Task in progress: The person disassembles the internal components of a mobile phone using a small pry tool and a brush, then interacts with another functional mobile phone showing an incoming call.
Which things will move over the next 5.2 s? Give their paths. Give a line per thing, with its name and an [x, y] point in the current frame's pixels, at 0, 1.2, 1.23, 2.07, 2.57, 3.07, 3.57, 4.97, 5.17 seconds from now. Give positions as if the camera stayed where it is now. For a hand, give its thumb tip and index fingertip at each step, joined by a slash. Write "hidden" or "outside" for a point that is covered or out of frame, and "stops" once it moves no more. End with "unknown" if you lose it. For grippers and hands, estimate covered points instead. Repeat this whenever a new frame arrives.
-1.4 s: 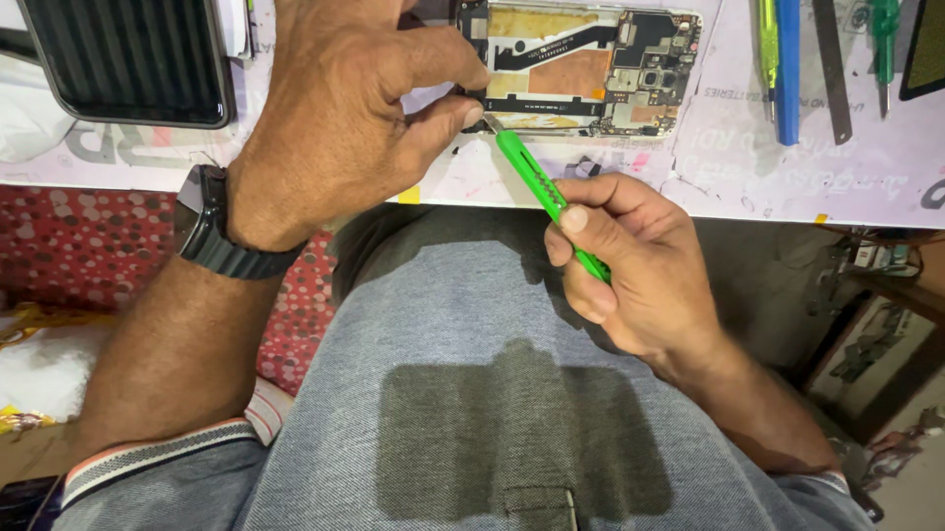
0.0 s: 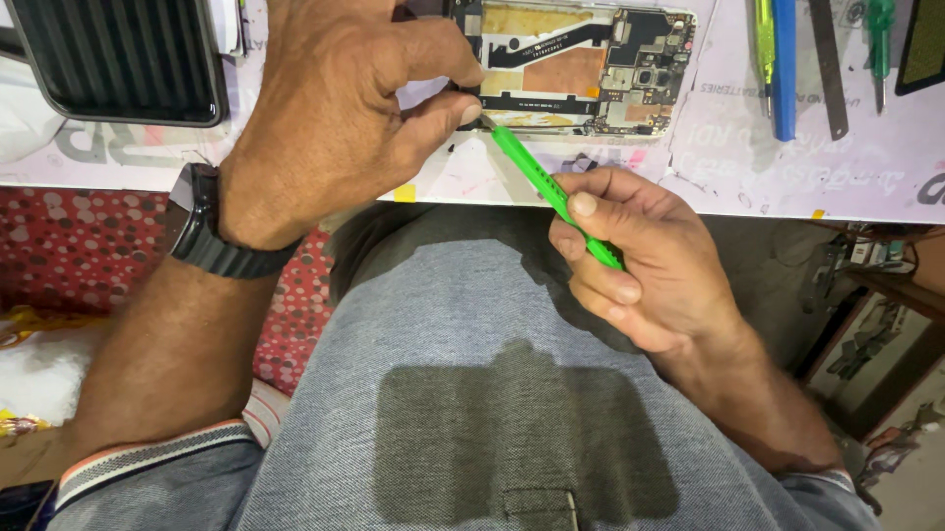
green utility knife: [555, 196] [556, 192] [556, 191] [581, 159] [586, 169] [612, 156] [550, 163] [519, 150] [513, 148]
left hand: [462, 111]/[455, 94] [454, 90]/[467, 75] [454, 92]/[467, 75] [440, 117]/[447, 105] outside outside [449, 142]/outside [452, 147]/outside [451, 144]/outside
right hand: [595, 200]/[564, 191] [593, 199]/[568, 188] [593, 198]/[568, 187] [609, 185]/[600, 154] [610, 195]/[598, 159] [625, 192]/[627, 153] [557, 186]/[564, 141] [532, 171]/[530, 124] [527, 172]/[518, 122]

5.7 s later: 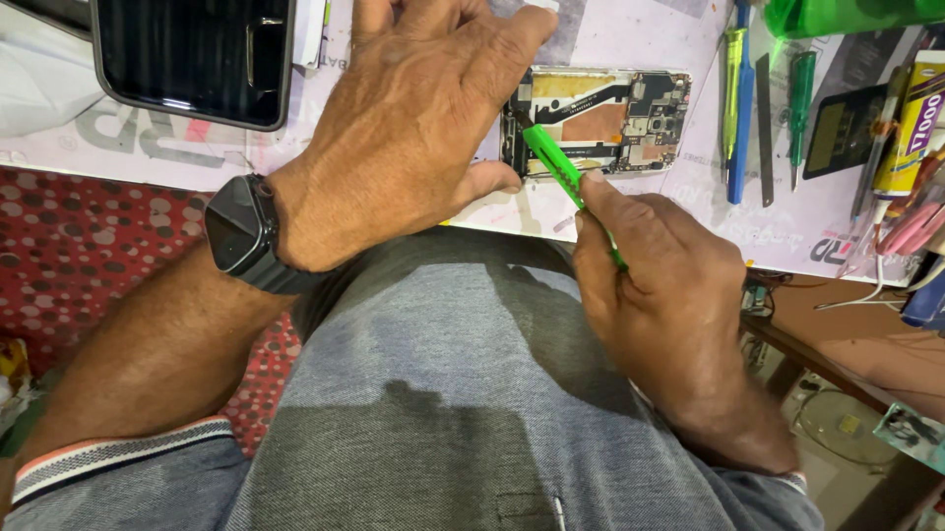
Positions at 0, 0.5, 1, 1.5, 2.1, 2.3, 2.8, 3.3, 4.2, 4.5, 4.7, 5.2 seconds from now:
green utility knife: [579, 192] [595, 188] [593, 188] [594, 193] [601, 195] [597, 194] [592, 204] [596, 197] [647, 188] [631, 217] [596, 219] [591, 217]
left hand: [518, 183]/[548, 3] [521, 176]/[548, 15] [496, 104]/[512, 111] [505, 106]/[508, 120] [508, 109]/[507, 117] [509, 110]/[508, 118] [508, 116]/[516, 113] [505, 114]/[516, 111] [491, 143]/[504, 111] [494, 153]/[504, 114] [497, 147]/[503, 113] [499, 135]/[504, 112]
right hand: [582, 221]/[591, 178] [603, 207]/[604, 170] [599, 208]/[599, 174] [602, 207]/[598, 174] [606, 215]/[608, 181] [604, 215]/[610, 179] [596, 230]/[598, 190] [604, 218]/[599, 183] [607, 304]/[676, 169] [615, 224]/[634, 201] [583, 206]/[606, 191] [574, 201]/[591, 186]

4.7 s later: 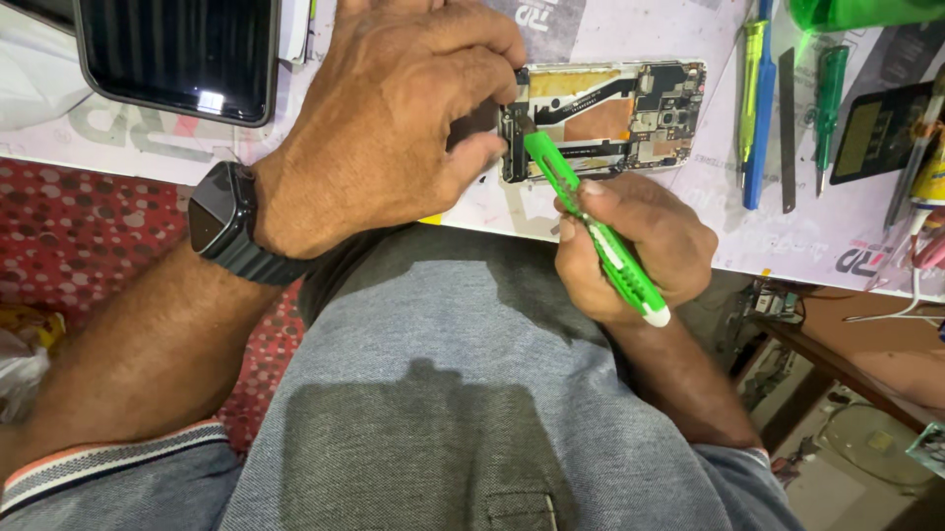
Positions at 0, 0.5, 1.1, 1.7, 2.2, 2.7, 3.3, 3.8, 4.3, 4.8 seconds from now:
green utility knife: [588, 218] [582, 216] [556, 232] [594, 212] [598, 203] [610, 191] [624, 175] [586, 213] [582, 215] [593, 206]
left hand: [485, 142]/[489, 107] [487, 130]/[491, 106] [490, 131]/[491, 109] [490, 127]/[490, 106] [486, 109]/[488, 118] stops
right hand: [575, 204]/[598, 190] [567, 199]/[582, 184] [542, 211]/[552, 190] [568, 198]/[587, 181] [581, 195]/[594, 182] [596, 184]/[603, 166] [615, 167]/[612, 155] [569, 202]/[587, 187] [561, 200]/[578, 189] [574, 195]/[587, 183]

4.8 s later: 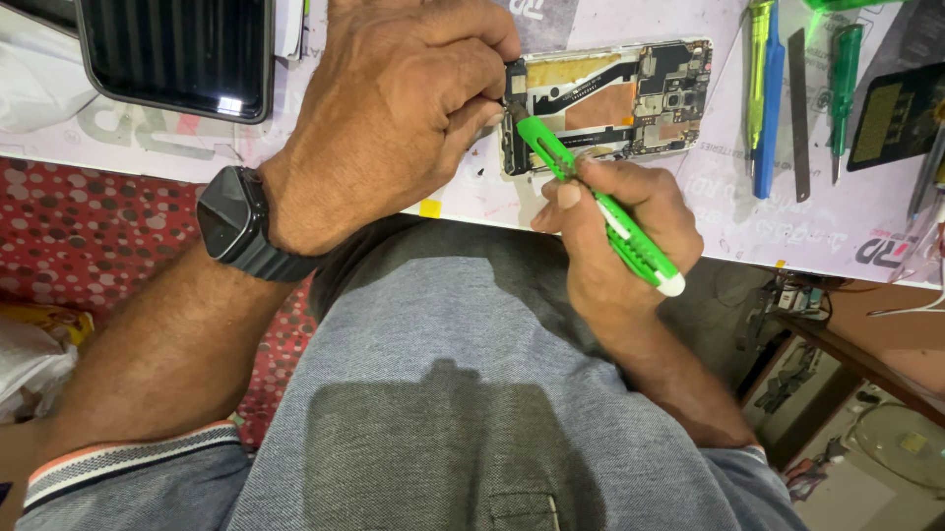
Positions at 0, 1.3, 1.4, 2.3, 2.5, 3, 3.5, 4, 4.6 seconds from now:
green utility knife: [594, 199] [610, 200] [603, 202] [606, 192] [599, 170] [595, 167] [595, 161] [595, 157] [582, 168]
left hand: [488, 106]/[479, 106] [478, 112]/[493, 79] [481, 128]/[496, 79] [482, 120]/[495, 35] [493, 122]/[489, 69] [497, 118]/[483, 78] [485, 87]/[483, 75] [477, 74]/[477, 73] [475, 69]/[470, 72]
right hand: [574, 189]/[587, 176] [586, 180]/[609, 164] [577, 179]/[600, 163] [579, 173]/[603, 153] [569, 149]/[595, 133] [564, 142]/[586, 124] [563, 147]/[580, 124] [566, 144]/[575, 122] [546, 153]/[590, 113]

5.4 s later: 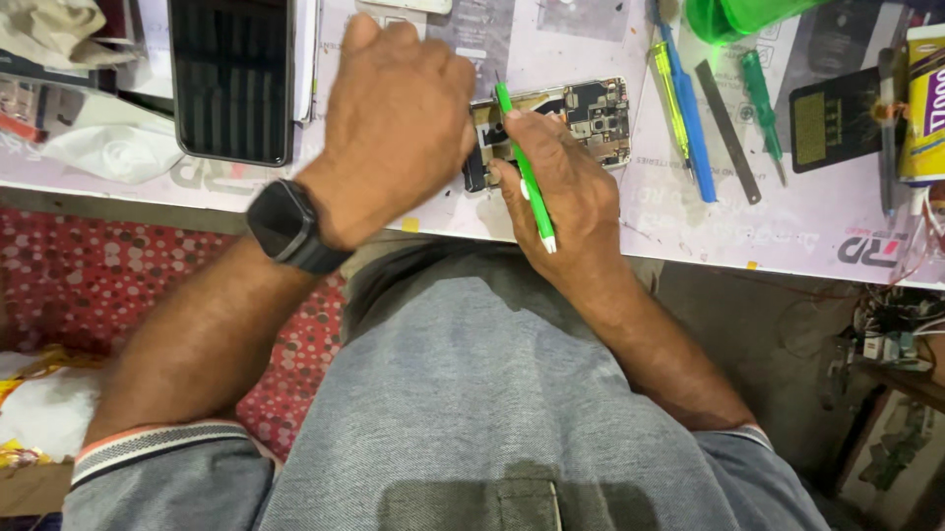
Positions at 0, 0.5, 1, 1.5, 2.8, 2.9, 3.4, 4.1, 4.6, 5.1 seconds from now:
green utility knife: [524, 164] [539, 177] [557, 200] [521, 213] [533, 204] [534, 201] [550, 191] [548, 176] [544, 178] [541, 180]
opened phone with exposed circuit board: [545, 134] [556, 143] [526, 144] [514, 134] [511, 152] [510, 150] [510, 149] [516, 153] stops
left hand: [453, 104]/[444, 98] outside [421, 139]/[430, 114] [432, 145]/[435, 119] [435, 140]/[442, 136] [433, 139]/[441, 136] [442, 158]/[435, 110] [451, 173]/[425, 138] stops
right hand: [498, 169]/[515, 118] [513, 180]/[534, 129] [533, 188]/[544, 162] [498, 192]/[508, 176] [504, 193]/[514, 178] [505, 191]/[517, 176] [529, 181]/[540, 166] [519, 170]/[522, 153] [517, 172]/[513, 149] [511, 174]/[508, 151]

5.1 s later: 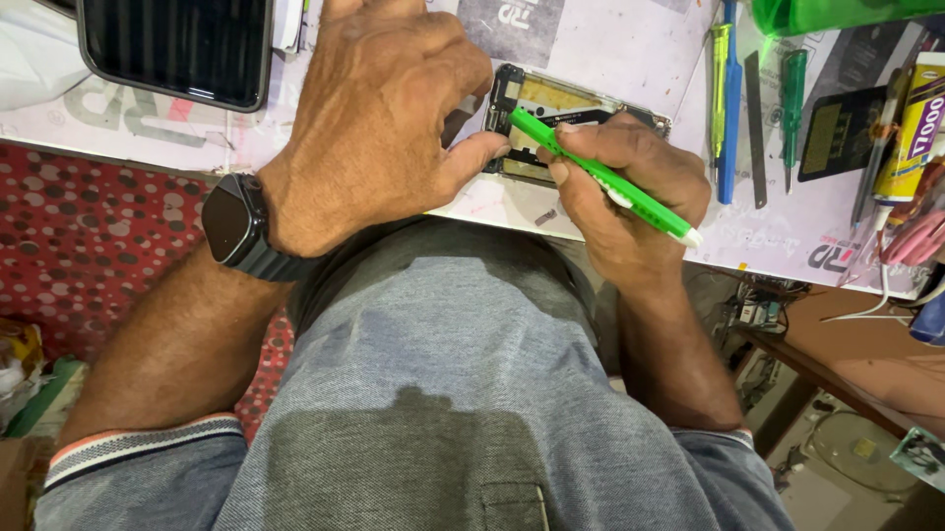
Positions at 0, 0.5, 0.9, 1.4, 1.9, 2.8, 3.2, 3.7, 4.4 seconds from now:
green utility knife: [598, 173] [599, 173] [598, 174] [582, 189] [575, 194] [572, 188] [582, 180] [587, 171] [581, 182]
right hand: [559, 157]/[568, 132] [561, 157]/[568, 129] [559, 159]/[572, 131] [565, 184]/[578, 154] [593, 215]/[582, 171] [606, 209]/[584, 171] [623, 197]/[590, 167] [630, 185]/[591, 160] [601, 192]/[589, 170]

